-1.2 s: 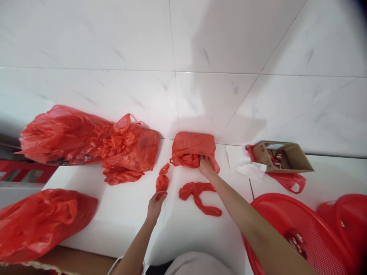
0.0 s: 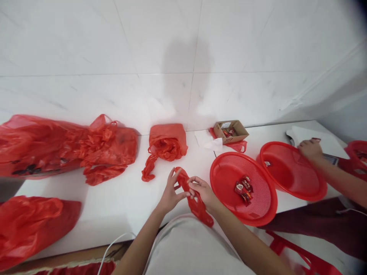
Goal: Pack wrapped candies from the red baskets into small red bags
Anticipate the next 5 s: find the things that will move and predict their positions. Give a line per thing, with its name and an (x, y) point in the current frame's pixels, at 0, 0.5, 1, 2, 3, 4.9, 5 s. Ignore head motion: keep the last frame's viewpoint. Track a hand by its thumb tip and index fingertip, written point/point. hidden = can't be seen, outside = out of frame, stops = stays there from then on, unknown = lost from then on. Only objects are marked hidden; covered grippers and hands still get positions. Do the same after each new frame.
small red plastic bag: (192, 195) (217, 178) (190, 178) (181, 188) hidden (182, 196) (182, 196)
handful of wrapped candies: hidden hidden hidden hidden (216, 177) (183, 194) (183, 194)
left hand: (189, 193)/(182, 172) (171, 186)/(176, 181) (169, 191)/(175, 183) (160, 187)/(158, 181) unknown
right hand: (190, 183)/(190, 184) (227, 166)/(228, 167) (211, 170)/(211, 169) (214, 187)/(207, 178) (217, 171)/(218, 170) (236, 190)/(236, 188) (235, 189)/(235, 187)

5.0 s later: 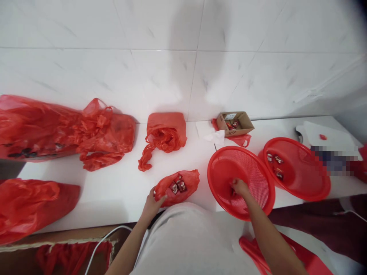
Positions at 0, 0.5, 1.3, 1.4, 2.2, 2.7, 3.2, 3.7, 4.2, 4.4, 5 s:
small red plastic bag: (177, 188) (177, 188) (179, 188) (178, 188) (175, 189) (175, 189) (176, 189) (173, 190) (162, 182) (162, 179) (170, 184)
handful of wrapped candies: (234, 189) (227, 187) (217, 174) (195, 178) (174, 189) (184, 185) (185, 185) hidden hidden hidden hidden
left hand: (166, 195)/(158, 186) (162, 196)/(155, 191) (164, 191)/(163, 193) (165, 190)/(163, 191) (160, 192)/(158, 193) (162, 190)/(160, 191) (161, 190)/(159, 191) (161, 198)/(157, 201) unknown
right hand: (231, 184)/(232, 183) (230, 183)/(230, 180) (215, 172)/(218, 175) (195, 178)/(198, 179) (174, 194)/(173, 191) (183, 177)/(181, 178) (183, 179)/(181, 179) (185, 181)/(183, 173) (189, 170)/(187, 164) (189, 169)/(186, 161) (205, 168)/(200, 162)

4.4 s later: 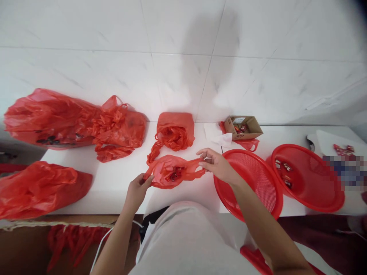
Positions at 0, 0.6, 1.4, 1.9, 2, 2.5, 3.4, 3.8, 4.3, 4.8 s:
small red plastic bag: (173, 171) (183, 173) (176, 185) (180, 184) (183, 186) (175, 174) (130, 176) (109, 172) (113, 170) (113, 170)
small red plastic bag: (154, 153) (154, 153) (154, 153) (154, 153) (154, 153) (154, 153) (154, 153) (154, 153) (176, 166) (207, 162)
left hand: (155, 176)/(152, 182) (158, 176)/(157, 178) (179, 174)/(183, 186) (176, 188)/(183, 189) (174, 184)/(181, 182) (160, 183)/(166, 179) (107, 173)/(113, 178) (126, 160)/(125, 159) (174, 174)/(172, 177) (170, 172)/(167, 173)
right hand: (198, 164)/(195, 157) (214, 163)/(209, 158) (187, 182)/(183, 181) (185, 173)/(176, 170) (184, 176)/(177, 172) (211, 160)/(206, 163) (179, 182)/(180, 189) (186, 182)/(187, 189) (191, 175)/(191, 178) (223, 159)/(222, 156)

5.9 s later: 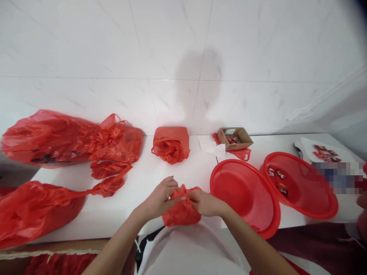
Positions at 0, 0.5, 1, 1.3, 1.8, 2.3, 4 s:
small red plastic bag: (182, 209) (190, 187) (187, 185) (181, 200) (190, 203) (194, 199) (177, 198)
red plastic basket: (300, 185) (300, 185) (300, 185) (300, 185) (307, 257) (256, 211) (240, 193)
left hand: (183, 196)/(178, 204) (167, 192)/(168, 180) (165, 193)/(164, 180) (162, 196)/(163, 183) (168, 195)/(169, 183) (172, 193)/(170, 186) (164, 198)/(160, 187)
right hand: (190, 205)/(188, 210) (201, 190)/(204, 189) (198, 189)/(198, 194) (208, 219)/(198, 203) (256, 225)/(261, 215) (220, 200)/(225, 187) (212, 179)/(209, 179)

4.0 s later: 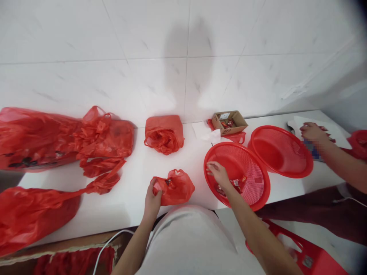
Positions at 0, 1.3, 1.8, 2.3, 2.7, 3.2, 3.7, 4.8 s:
small red plastic bag: (174, 187) (181, 175) (180, 177) (180, 178) (179, 177) (174, 180) stops
handful of wrapped candies: hidden (221, 188) (228, 189) (220, 179) (210, 166) (188, 169) (189, 170) (192, 169)
left hand: (161, 189)/(157, 178) (164, 181)/(162, 168) (163, 183)/(160, 172) (162, 183)/(159, 173) (163, 182)/(160, 172) (162, 184)/(159, 173) stops
right hand: (208, 166)/(206, 165) (217, 176)/(219, 170) (229, 185)/(232, 181) unknown

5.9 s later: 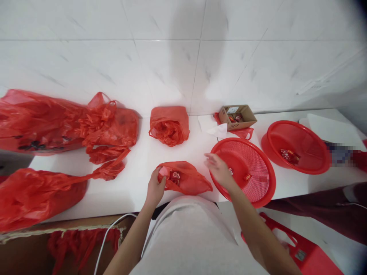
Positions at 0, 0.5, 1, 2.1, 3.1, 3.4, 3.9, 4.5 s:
small red plastic bag: (183, 178) (185, 177) (184, 178) (178, 175) (166, 170) (150, 172) (149, 175) (173, 181)
handful of wrapped candies: (231, 172) (228, 174) (219, 162) hidden hidden hidden hidden hidden
left hand: (165, 176)/(163, 166) (167, 175)/(165, 165) (168, 175)/(164, 166) (148, 183)/(148, 178) (119, 171)/(120, 171) (128, 170)/(130, 170) (129, 176)/(123, 157) (137, 175)/(136, 180)
right hand: (206, 162)/(205, 155) (225, 173)/(228, 169) (220, 156)/(219, 155) (202, 177)/(198, 165) (206, 169)/(199, 166) (199, 165)/(196, 157) (186, 174)/(183, 171) (204, 166)/(203, 164)

